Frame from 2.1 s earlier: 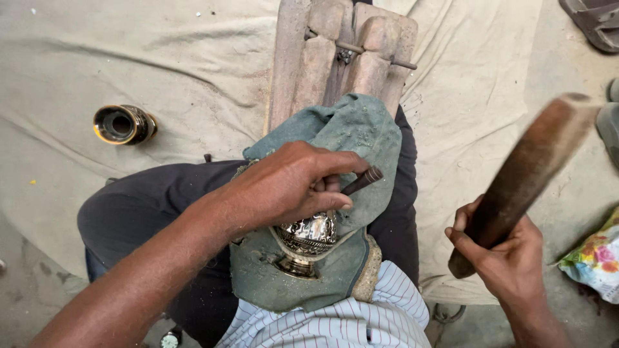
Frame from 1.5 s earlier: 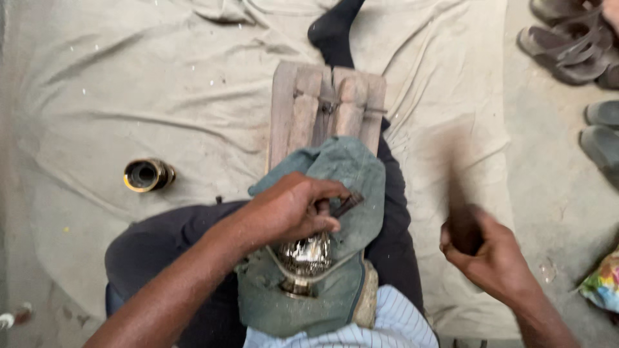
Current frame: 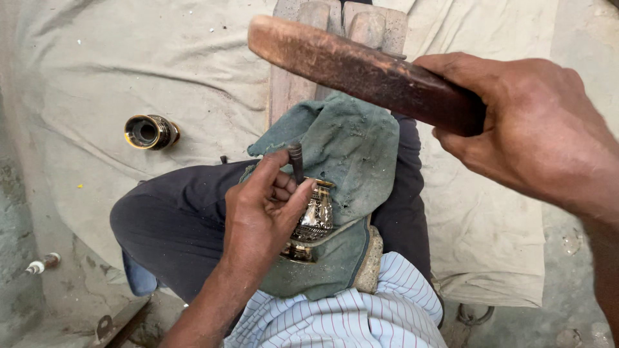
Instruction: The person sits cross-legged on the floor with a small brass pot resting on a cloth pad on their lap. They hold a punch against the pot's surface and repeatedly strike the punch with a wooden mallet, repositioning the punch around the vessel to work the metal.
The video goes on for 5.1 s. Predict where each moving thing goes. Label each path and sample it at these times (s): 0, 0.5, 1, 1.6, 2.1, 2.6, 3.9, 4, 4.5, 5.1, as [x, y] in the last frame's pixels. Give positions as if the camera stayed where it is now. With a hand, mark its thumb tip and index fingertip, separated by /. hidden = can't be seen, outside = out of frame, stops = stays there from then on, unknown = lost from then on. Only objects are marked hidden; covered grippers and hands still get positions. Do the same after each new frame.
wooden mallet stick: [368, 75] [374, 83] [386, 140] [404, 97] [431, 111] [423, 157] [339, 106] [352, 135] [346, 124] [371, 153]
dark metal punch: [297, 166] [304, 166] [310, 171] [316, 169] [321, 170] [324, 173] [290, 180] [291, 181] [296, 179] [304, 185]
left hand: [310, 185]/[297, 158] [314, 189]/[300, 155] [319, 194]/[308, 158] [322, 197]/[314, 160] [323, 199]/[318, 160] [326, 199]/[323, 160] [306, 197]/[293, 170] [306, 196]/[293, 172] [311, 199]/[297, 174] [314, 203]/[301, 170]
right hand: [446, 129]/[426, 66] [437, 143]/[409, 78] [464, 169]/[428, 122] [447, 158]/[434, 103] [468, 174]/[452, 126] [471, 188]/[446, 137] [428, 153]/[405, 104] [437, 157]/[401, 103] [425, 157]/[394, 113] [451, 176]/[412, 120]

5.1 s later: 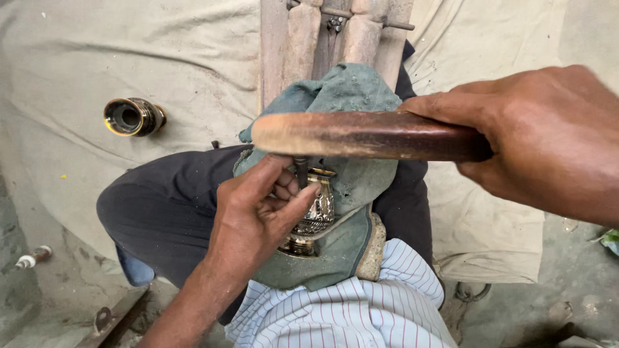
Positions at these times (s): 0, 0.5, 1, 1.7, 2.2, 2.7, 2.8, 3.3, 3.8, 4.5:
wooden mallet stick: [372, 135] [377, 133] [393, 132] [434, 123] [424, 98] [397, 102] [438, 34] [526, 61] [389, 104] [489, 94]
dark metal punch: [302, 172] [307, 171] [313, 168] [318, 169] [320, 149] [310, 151] [309, 148] [304, 154] [303, 159] [223, 138]
left hand: [313, 191]/[299, 155] [318, 194]/[306, 162] [320, 194]/[313, 158] [325, 191]/[318, 150] [324, 182]/[322, 138] [320, 179]/[309, 143] [319, 177]/[307, 142] [317, 185]/[307, 149] [316, 185]/[303, 157] [241, 149]/[242, 147]
right hand: [457, 159]/[416, 99] [449, 162]/[415, 105] [451, 165]/[427, 110] [483, 172]/[467, 106] [463, 156]/[454, 98] [470, 133]/[442, 80] [445, 104]/[440, 31] [465, 97]/[472, 55] [469, 124]/[422, 78] [457, 150]/[470, 127]

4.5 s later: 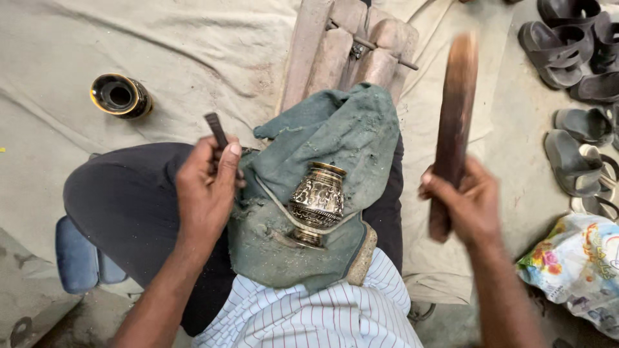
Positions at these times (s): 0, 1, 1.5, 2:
wooden mallet stick: [453, 135] [375, 182] [410, 197] [465, 167]
dark metal punch: [220, 135] [219, 174] [234, 184] [321, 177]
left hand: [237, 149]/[236, 148] [226, 182]/[236, 188] [245, 201]/[241, 179] [323, 204]/[324, 169]
right hand: [426, 178]/[435, 161] [363, 195]/[361, 180] [391, 216]/[394, 194] [415, 227]/[420, 188]

